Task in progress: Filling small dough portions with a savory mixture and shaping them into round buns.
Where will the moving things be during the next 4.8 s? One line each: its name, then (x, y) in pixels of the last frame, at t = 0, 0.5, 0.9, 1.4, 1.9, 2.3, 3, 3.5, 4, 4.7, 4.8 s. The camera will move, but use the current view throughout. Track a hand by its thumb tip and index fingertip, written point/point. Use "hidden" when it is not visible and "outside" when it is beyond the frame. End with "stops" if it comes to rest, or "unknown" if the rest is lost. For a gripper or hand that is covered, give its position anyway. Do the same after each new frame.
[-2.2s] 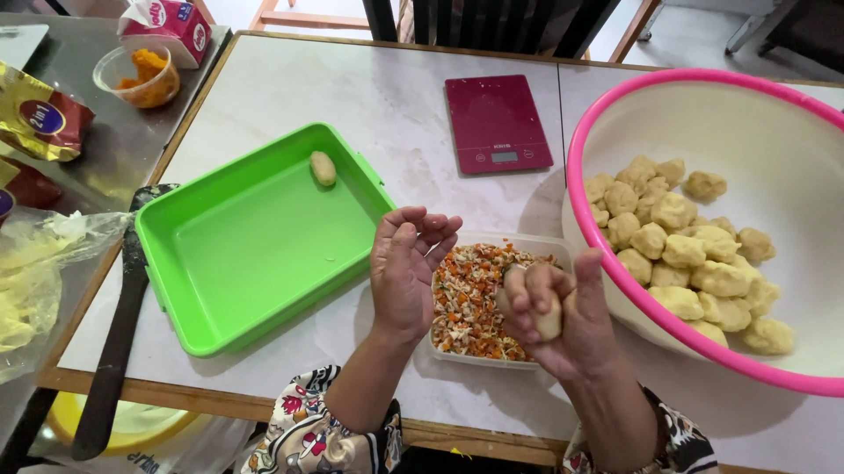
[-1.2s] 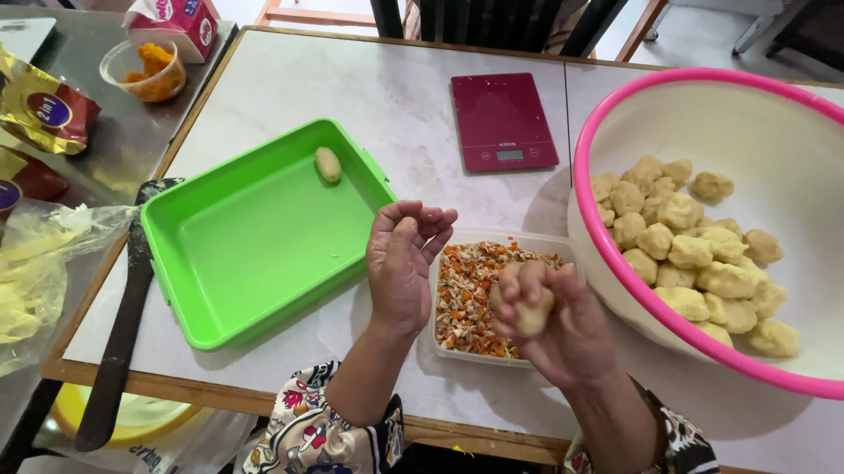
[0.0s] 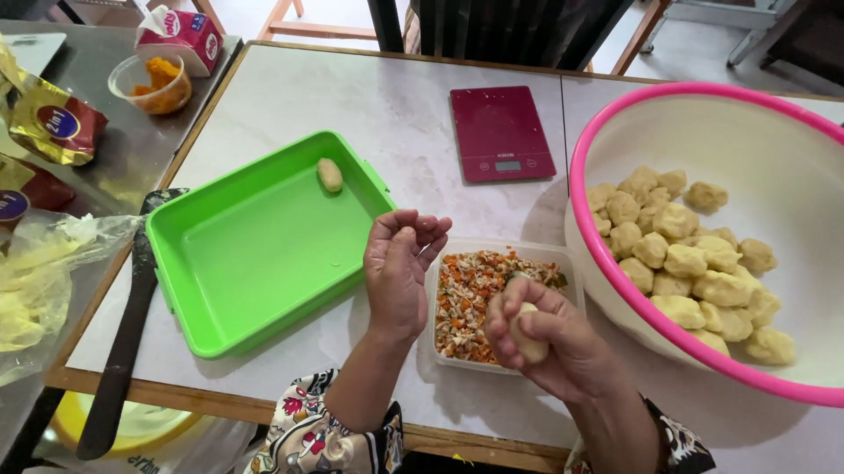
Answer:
smooth oval dough bun: (530, 333) (542, 289) (539, 309) (531, 283) (554, 322) (554, 310) (568, 325) (537, 317) (487, 323) (519, 305) (503, 304)
left hand: (410, 230)/(413, 219) (413, 234)/(417, 218) (414, 234)/(416, 220) (414, 233)/(416, 219) (412, 232)/(414, 218) (410, 233)/(412, 218) (574, 390)/(552, 262) (502, 328)/(537, 227) (424, 256)/(490, 189) (502, 303)/(519, 284) (482, 289)/(521, 289)
right hand: (515, 326)/(513, 315) (573, 266)/(536, 244) (533, 294)/(519, 284) (555, 271)/(528, 235) (579, 263)/(562, 306) (545, 288)/(529, 265) (689, 308)/(611, 189) (639, 316)/(594, 203) outside/(514, 313) (603, 286)/(567, 209) (578, 311)/(611, 220)

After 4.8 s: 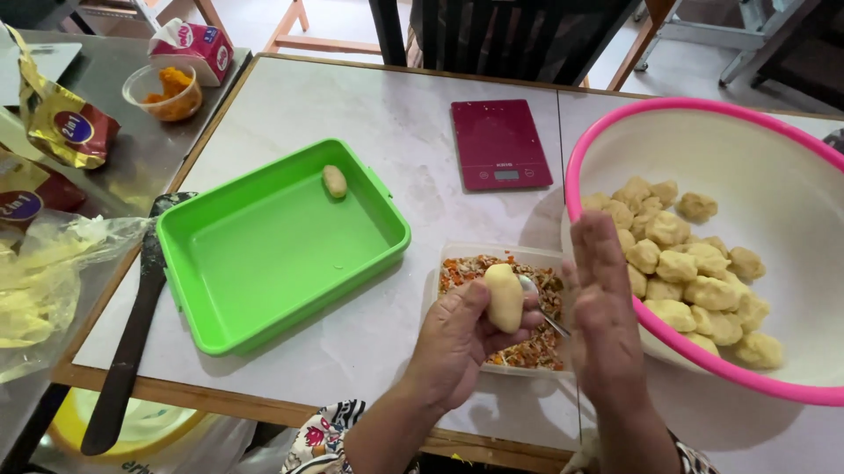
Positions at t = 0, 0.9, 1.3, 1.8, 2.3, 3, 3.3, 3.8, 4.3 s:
smooth oval dough bun: (502, 298) (507, 304) (529, 328) (506, 334) (559, 328) (524, 332) (521, 329) (485, 334) (491, 342)
left hand: (483, 282)/(519, 284) (437, 290)/(472, 256) (520, 343)/(522, 255) (440, 269)/(477, 209) (540, 332)/(545, 303) (507, 325)/(514, 305) (498, 310)/(528, 292) (420, 287)/(448, 228) (421, 262)/(469, 197)
right hand: (573, 300)/(603, 215) (500, 327)/(501, 275) (576, 382)/(538, 275) (564, 399)/(510, 276) (635, 255)/(573, 207) (508, 376)/(519, 288) (499, 373)/(512, 288) (491, 354)/(488, 304) outside/(507, 342)

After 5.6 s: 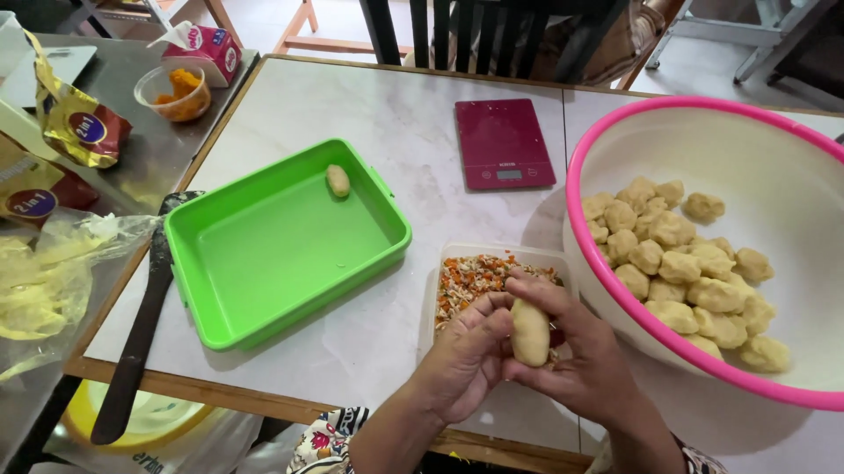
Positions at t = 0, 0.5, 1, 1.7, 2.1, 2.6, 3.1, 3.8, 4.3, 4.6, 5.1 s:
smooth oval dough bun: (530, 330) (481, 300) (395, 243) (309, 185) stops
pale yellow dough portion: (679, 266) (679, 266) (679, 266) (680, 254) (680, 249) (599, 333) (491, 284) (478, 279) (490, 276) (500, 295) (498, 271)
left hand: (506, 315)/(518, 300) (492, 313)/(486, 284) (315, 179)/(296, 181) (416, 181)/(407, 173) (463, 225)/(465, 215) (477, 243)/(490, 238) (449, 238)/(517, 238) (460, 241)/(512, 229) (444, 244)/(521, 242) (498, 263)/(496, 213) (509, 282)/(510, 246)
right hand: (505, 373)/(514, 287) (488, 387)/(519, 278) (507, 398)/(502, 323) (675, 264)/(663, 246) (675, 270)/(667, 242) (629, 276)/(594, 336) (514, 333)/(521, 246) (450, 386)/(483, 262) (484, 371)/(455, 270) (505, 303)/(516, 244) (523, 301)/(540, 236)

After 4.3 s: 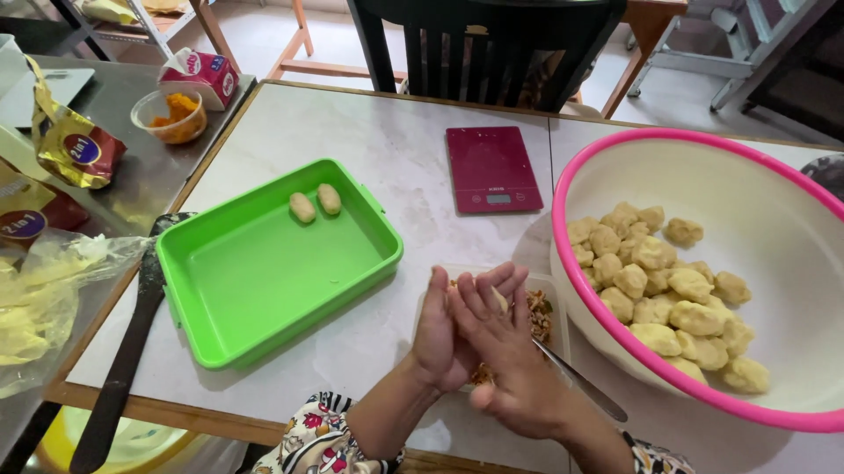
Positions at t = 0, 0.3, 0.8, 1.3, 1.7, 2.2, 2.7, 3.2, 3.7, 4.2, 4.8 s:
pale yellow dough portion: (483, 302) (493, 319) (491, 296) (479, 310) (465, 294) (450, 277) (439, 271) (437, 269) (443, 280) (452, 288) (460, 287)
metal spoon: (561, 363) (561, 363) (561, 363) (561, 363) (561, 363) (545, 349) (521, 326) (523, 363) (551, 354) (557, 358) (577, 355)
left hand: (438, 269)/(512, 267) (490, 288)/(488, 239) (501, 307)/(502, 271) (460, 272)/(505, 271) (461, 272)/(496, 270) (462, 276)/(460, 252) (458, 281)/(445, 244) (453, 276)/(443, 243) (444, 263)/(456, 256) (450, 265)/(464, 264) (462, 278)/(469, 262)
right hand: (477, 398)/(448, 295) (497, 328)/(508, 270) (515, 327)/(530, 263) (455, 380)/(481, 281) (454, 388)/(472, 281) (552, 363)/(556, 353) (552, 342)/(541, 349) (539, 371)/(536, 373) (553, 364)/(562, 364) (579, 379)/(559, 359) (596, 382)/(577, 352)

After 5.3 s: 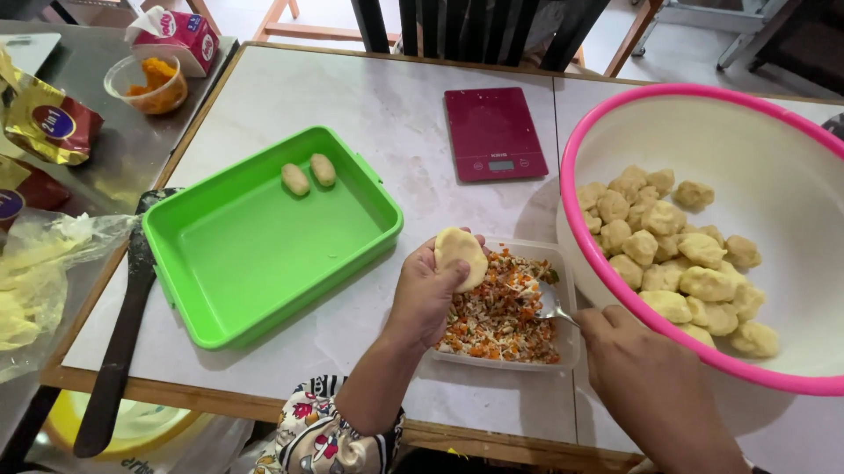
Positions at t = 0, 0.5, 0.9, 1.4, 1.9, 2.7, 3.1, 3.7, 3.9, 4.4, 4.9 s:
pale yellow dough portion: (460, 258) (474, 267) (483, 279) (483, 277) (477, 274) (472, 276) (482, 276) (491, 283) (490, 283) (494, 279) (486, 281)
metal spoon: (580, 324) (587, 303) (546, 288) (538, 275) (548, 289) (531, 297) (521, 301) hidden hidden hidden hidden
left hand: (470, 264)/(470, 234) (458, 250)/(474, 240) (464, 249)/(491, 256) (465, 249)/(493, 256) (461, 247)/(492, 246) (470, 248)/(486, 244) (468, 249)/(494, 248) (493, 269)/(506, 258) (497, 279)/(508, 254) (499, 288)/(509, 254) (502, 276)/(513, 262)
right hand: (605, 350)/(587, 330) (600, 331)/(594, 299) (556, 311)/(548, 280) (557, 307)/(541, 271) (571, 308)/(551, 283) (528, 300)/(464, 247) (504, 307)/(498, 219) (491, 312)/(488, 255) (496, 312)/(488, 252) (490, 285)/(493, 261) (501, 290)/(495, 279)

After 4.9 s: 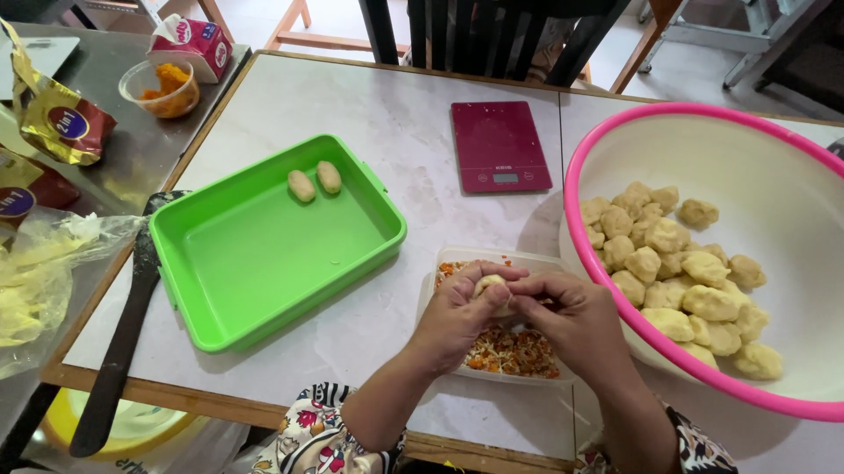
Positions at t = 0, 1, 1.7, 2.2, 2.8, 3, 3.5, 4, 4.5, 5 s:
pale yellow dough portion: (492, 292) (492, 290) (497, 304) (492, 298) (508, 286) (508, 294) (509, 307) (499, 314) (499, 294) (500, 295)
left hand: (509, 288)/(519, 274) (513, 294)/(520, 272) (509, 314)/(521, 281) (503, 297)/(515, 273) (498, 284)/(516, 254) (503, 280)/(522, 256) (506, 292)/(516, 267) (513, 300)/(521, 283) (494, 287)/(503, 271) (485, 310)/(506, 270)
right hand: (507, 302)/(501, 291) (511, 296)/(513, 284) (516, 308)/(517, 300) (501, 319)/(497, 294) (515, 287)/(536, 245) (512, 292)/(514, 276) (514, 296)/(509, 287) (506, 317)/(513, 306) (530, 295)/(511, 273) (523, 297)/(521, 289)

